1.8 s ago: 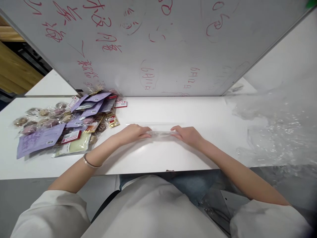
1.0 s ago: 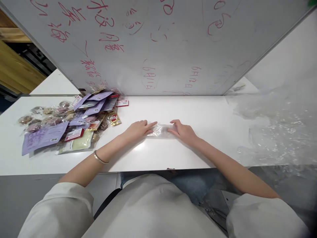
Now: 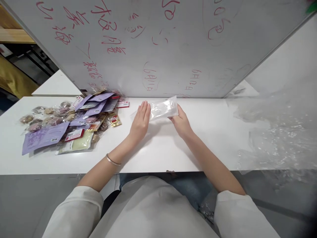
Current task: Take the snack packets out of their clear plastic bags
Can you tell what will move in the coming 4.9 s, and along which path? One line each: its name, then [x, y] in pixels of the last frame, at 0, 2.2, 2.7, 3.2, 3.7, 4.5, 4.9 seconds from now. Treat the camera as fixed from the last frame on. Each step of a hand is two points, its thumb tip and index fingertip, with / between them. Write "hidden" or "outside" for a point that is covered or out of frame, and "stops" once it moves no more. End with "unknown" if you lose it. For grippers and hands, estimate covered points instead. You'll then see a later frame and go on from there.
silver and green packet in clear wrap: [164, 108] [245, 81] [240, 96] stops
clear plastic sheet: hidden hidden [248, 106] [185, 102] [176, 114] [165, 122] [192, 107]
clear plastic sheet: hidden hidden hidden hidden hidden [171, 134] [200, 137]
left hand: [145, 118]/[152, 106] [161, 122]/[165, 117] [164, 124]/[167, 122] [165, 115]/[163, 110] [159, 126]/[160, 121] [145, 112]/[151, 116] [181, 123]/[180, 124]
right hand: [170, 113]/[166, 104] [235, 92]/[234, 92] [230, 114]/[231, 114] [179, 124]/[169, 127] [200, 122]/[196, 124] [182, 103]/[178, 106] [202, 66]/[196, 74]

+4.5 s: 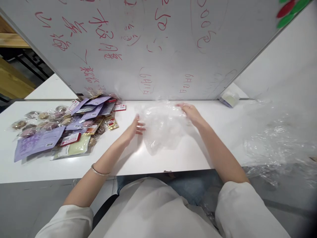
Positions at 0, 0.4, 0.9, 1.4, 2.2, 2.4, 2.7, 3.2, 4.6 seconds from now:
clear plastic sheet: [161, 124] [185, 109] [145, 55] [152, 134] [153, 138] [156, 137] [156, 141] [150, 142] [152, 135]
pair of purple snack packets: [95, 106] [95, 106] [95, 106] [95, 106] [95, 106] [95, 106] [95, 106] [95, 101] [157, 137]
clear plastic sheet: [167, 136] [193, 136] [198, 124] stops
left hand: [142, 115]/[147, 118] [176, 124]/[175, 125] [105, 85]/[130, 97] [133, 122]/[134, 126] [149, 144]/[147, 128] [148, 146]/[147, 130] [124, 122]/[123, 116] [101, 102]/[101, 105] [129, 160]/[137, 146]
right hand: [177, 105]/[173, 108] [192, 72]/[188, 79] [204, 38]/[190, 7] [168, 132]/[170, 145] [152, 126]/[148, 119] [165, 110]/[165, 104] [166, 114]/[170, 108] [166, 115]/[170, 109] [169, 164]/[161, 156]

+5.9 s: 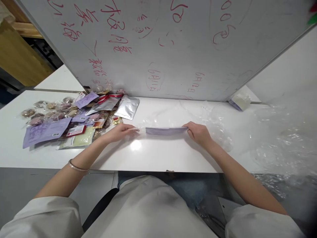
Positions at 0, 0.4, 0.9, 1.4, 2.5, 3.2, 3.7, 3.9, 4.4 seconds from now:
clear plastic sheet: [162, 126] [161, 131] [159, 129] [156, 129] [162, 121] [262, 101] [244, 96] [239, 95] [239, 95]
pair of purple snack packets: [166, 132] [162, 135] [160, 129] [158, 129] [163, 120] [263, 100] [244, 96] [239, 95] [239, 95]
clear plastic sheet: [215, 128] [215, 128] [215, 128] [215, 128] [215, 128] [215, 128] [215, 128] [215, 128] [197, 133]
left hand: [136, 131]/[137, 135] [138, 138]/[142, 129] [137, 127]/[139, 126] [137, 136]/[142, 127] [160, 116]/[160, 115] [158, 117]/[163, 119] [160, 117]/[163, 120] [163, 121]/[164, 123] [177, 143]/[177, 132]
right hand: [188, 128]/[181, 127] [178, 136]/[176, 126] [182, 128]/[180, 122] [167, 137]/[164, 121] [174, 115]/[163, 112] [269, 96]/[259, 94] unknown

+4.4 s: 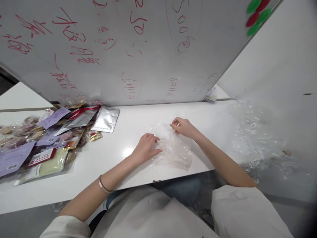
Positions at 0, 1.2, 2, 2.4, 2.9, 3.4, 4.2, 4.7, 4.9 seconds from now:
clear plastic sheet: [171, 144] [144, 129] [147, 140] [141, 147] [142, 149] [142, 149] [142, 149] [146, 151] [146, 141]
pair of silver and green packets: [105, 120] [105, 120] [105, 120] [105, 120] [105, 120] [104, 115] [152, 142] stops
left hand: [161, 151]/[160, 140] [102, 102]/[112, 115] [117, 121]/[120, 119] [115, 128]/[111, 127] [87, 120]/[89, 112] [107, 124]/[105, 120] [126, 158]/[144, 147] [125, 171]/[129, 168] [120, 147]/[115, 160]
right hand: [172, 128]/[171, 127] [170, 98]/[162, 93] [179, 125]/[183, 105] [161, 134]/[164, 120] [146, 140]/[146, 126] [146, 139]/[147, 126] [189, 146]/[176, 138] [174, 153]/[172, 153] [174, 137]/[178, 145]

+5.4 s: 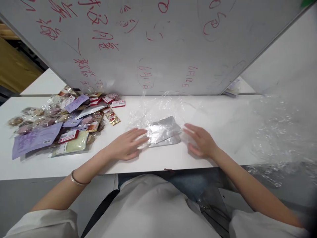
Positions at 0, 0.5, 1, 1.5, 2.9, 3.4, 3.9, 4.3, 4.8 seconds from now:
clear plastic sheet: [159, 124] [155, 119] [154, 124] [160, 125] [150, 122] [236, 93] [239, 83] stops
pair of silver and green packets: [163, 132] [161, 122] [159, 125] [161, 125] [149, 122] [235, 93] [239, 84] stops
clear plastic sheet: hidden hidden hidden hidden [212, 118] [212, 118] [212, 118] [207, 119] [196, 117]
left hand: [138, 146]/[147, 133] [128, 120]/[128, 125] [129, 119]/[128, 116] [135, 124]/[139, 124] [145, 129]/[151, 124] [151, 120]/[151, 109] [147, 114]/[147, 109] [154, 122]/[153, 117] [173, 119]/[172, 128]
right hand: [187, 140]/[181, 128] [185, 120]/[181, 123] [179, 120]/[179, 121] [186, 124]/[180, 125] [160, 132]/[150, 122] [245, 100]/[249, 98] [232, 84]/[236, 83] [205, 118]/[213, 112] [201, 117]/[198, 111]

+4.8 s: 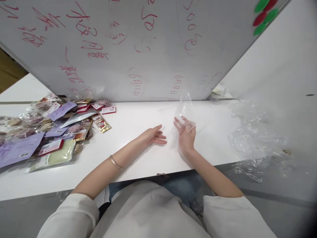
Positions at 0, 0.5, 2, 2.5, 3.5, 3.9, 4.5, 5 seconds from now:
clear plastic sheet: [183, 122] [159, 133] hidden [154, 139] [163, 141] [156, 144] [153, 129] [156, 129]
silver foil packet: [78, 118] [78, 118] [150, 135] [150, 135] [161, 132] [157, 133] stops
small red and white packet: [108, 110] [108, 110] [108, 110] [110, 110] [162, 138] stops
left hand: [163, 125]/[163, 133] [140, 129]/[139, 122] [160, 142]/[162, 136] [110, 115]/[112, 110] [146, 144]/[155, 135] [136, 164]/[145, 154] [134, 138]/[133, 137] [135, 137]/[141, 135]
right hand: [188, 122]/[185, 116] [139, 153]/[133, 151] unknown

